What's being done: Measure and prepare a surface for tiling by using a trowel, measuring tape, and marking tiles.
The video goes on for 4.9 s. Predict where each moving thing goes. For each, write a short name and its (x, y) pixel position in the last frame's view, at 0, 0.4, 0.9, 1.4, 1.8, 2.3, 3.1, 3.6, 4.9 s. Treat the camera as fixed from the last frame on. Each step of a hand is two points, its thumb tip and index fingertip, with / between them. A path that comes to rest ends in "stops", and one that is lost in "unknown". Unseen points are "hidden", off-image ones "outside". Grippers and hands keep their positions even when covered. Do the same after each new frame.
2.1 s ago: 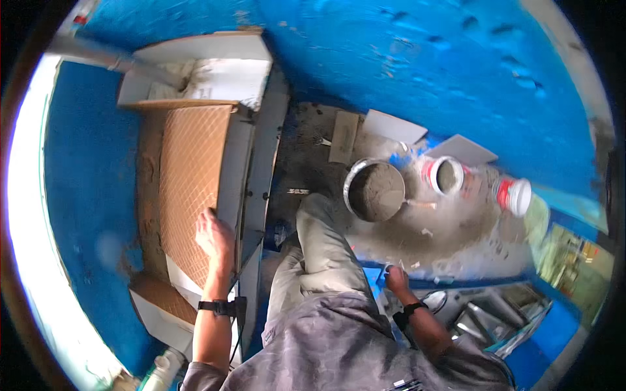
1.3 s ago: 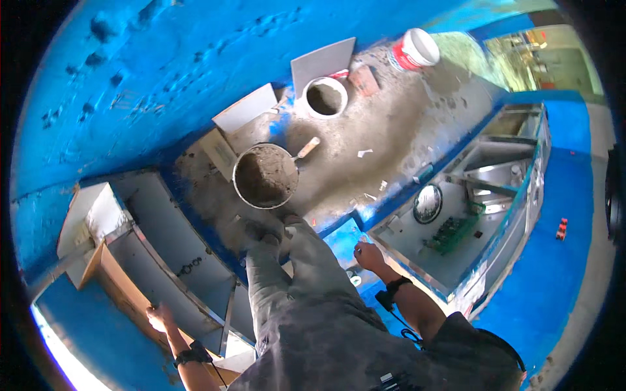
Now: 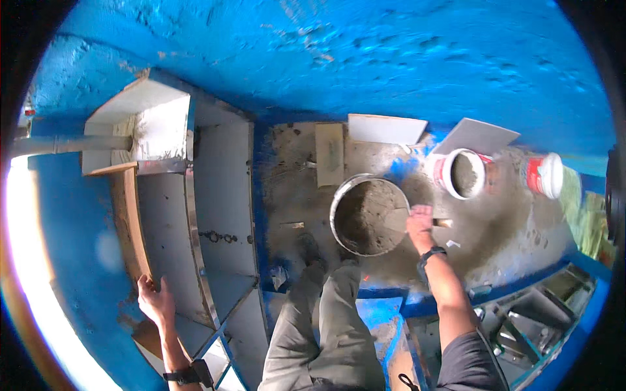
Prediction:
steel trowel with wooden handle: (413, 222) (380, 230) (344, 230) (80, 222) (98, 196) (99, 199) (97, 208) (100, 219) (104, 231)
left hand: (160, 282)/(143, 277) (148, 295)/(133, 290) (160, 290)/(153, 287) (160, 287)/(152, 285) (157, 284)/(152, 283) (156, 283)/(152, 282) (154, 281)/(152, 281) (152, 282)/(150, 281) (149, 278)/(148, 277)
right hand: (415, 212)/(420, 210) (393, 249)/(397, 246) (376, 263)/(381, 252) (66, 222)/(65, 210) (84, 202)/(87, 197) (88, 205)/(90, 199) (86, 218)/(86, 211) (89, 227)/(90, 221) (92, 244)/(92, 237)

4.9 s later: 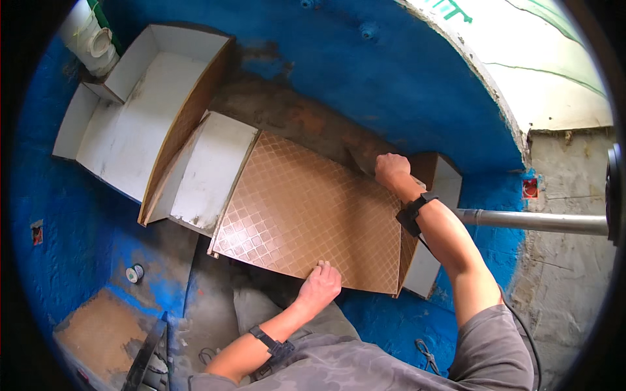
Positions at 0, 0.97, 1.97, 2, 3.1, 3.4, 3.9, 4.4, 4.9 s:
steel trowel with wooden handle: (374, 171) (352, 167) (344, 157) (344, 157) (332, 141) (331, 125) (313, 125) (304, 125) (311, 131)
right hand: (381, 169)/(384, 168) (359, 165)/(363, 163) (350, 149)/(352, 148) (350, 149)/(353, 148) (332, 131)/(340, 131) (325, 115)/(331, 116) (315, 120)/(320, 118) (307, 122)/(309, 119) (309, 126)/(314, 128)

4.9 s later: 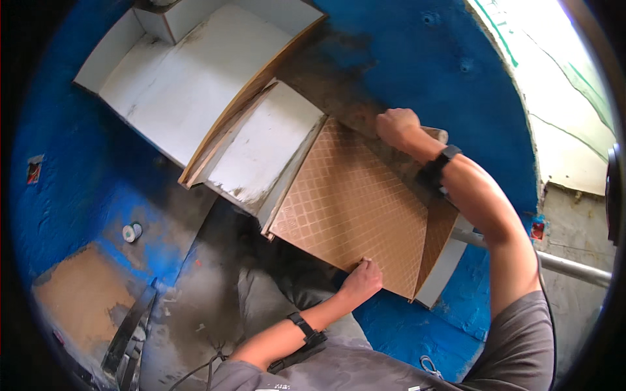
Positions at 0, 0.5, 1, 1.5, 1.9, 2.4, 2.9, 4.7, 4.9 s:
steel trowel with wooden handle: (383, 135) (413, 157) (407, 173) (415, 177) (452, 215) (435, 317) (280, 387) hidden hidden
left hand: (372, 279)/(369, 272) (374, 281)/(370, 276) (370, 281)/(367, 277) (366, 280)/(364, 274) (355, 286)/(358, 275) (310, 286)/(308, 271) (267, 282)/(272, 270) (249, 388)/(250, 387) outside
right hand: (385, 130)/(387, 132) (412, 142)/(414, 147) (410, 162)/(413, 166) (412, 173)/(413, 176) (440, 204)/(441, 210) (442, 335)/(432, 339) (268, 371)/(268, 372) (159, 347)/(159, 343) (167, 352)/(166, 347)

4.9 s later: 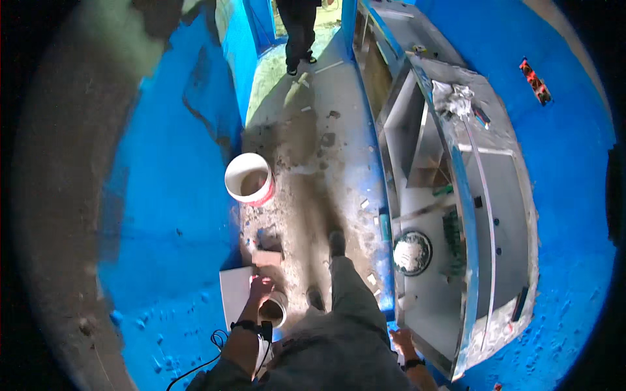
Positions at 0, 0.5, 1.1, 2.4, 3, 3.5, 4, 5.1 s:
long narrow tile strip: (330, 66) (330, 66) (330, 66) (343, 65) (332, 107) (356, 196) (315, 246) outside
short narrow tile strip: hidden hidden hidden hidden hidden hidden (385, 235) outside
left hand: (275, 286)/(274, 285) (269, 212)/(267, 214) (299, 89)/(297, 94) (333, 60)/(335, 59) (341, 93)/(342, 94) (383, 179)/(385, 180) (383, 224)/(386, 220) outside
right hand: (387, 334)/(389, 338) (404, 220)/(405, 221) (382, 162)/(383, 167) (347, 72)/(356, 71) (322, 121)/(321, 124) (338, 207)/(334, 207) (314, 232)/(312, 230) outside

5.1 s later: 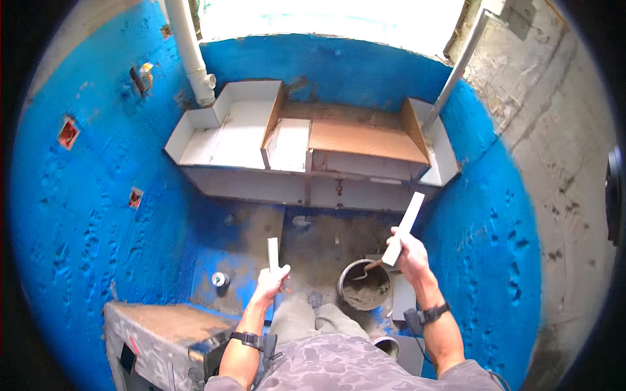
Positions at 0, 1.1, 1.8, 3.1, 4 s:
long narrow tile strip: (403, 229) (361, 110) stops
short narrow tile strip: (274, 258) (312, 186) (343, 171) (351, 167) (352, 168)
left hand: (289, 268)/(288, 278) (323, 188)/(324, 194) (355, 167)/(354, 175) (363, 163)/(367, 168) (364, 164)/(367, 169)
right hand: (403, 235)/(393, 232) (356, 121)/(357, 123) (356, 123)/(357, 126) (358, 119)/(359, 120) (358, 119)/(360, 121)

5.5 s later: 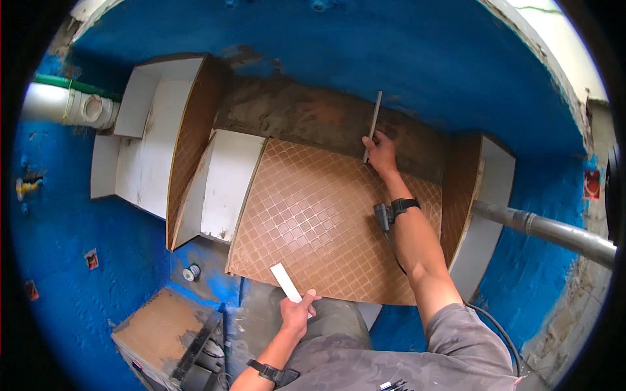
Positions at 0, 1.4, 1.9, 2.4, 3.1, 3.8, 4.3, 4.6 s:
short narrow tile strip: (290, 287) (285, 289) (279, 287) (280, 282) (278, 276) (285, 281) (351, 127) (352, 103)
left hand: (313, 293)/(311, 296) (309, 294)/(308, 298) (306, 292)/(303, 297) (299, 284)/(299, 288) (297, 276)/(297, 279) (303, 285)/(301, 292) (363, 144)/(349, 145) (363, 126)/(346, 121)
right hand: (364, 138)/(368, 136) (359, 138)/(361, 138) (359, 141)/(371, 139) (366, 236)/(363, 233) (399, 294)/(393, 294) (367, 286)/(360, 281) (344, 288)/(344, 278) (338, 285)/(336, 275)

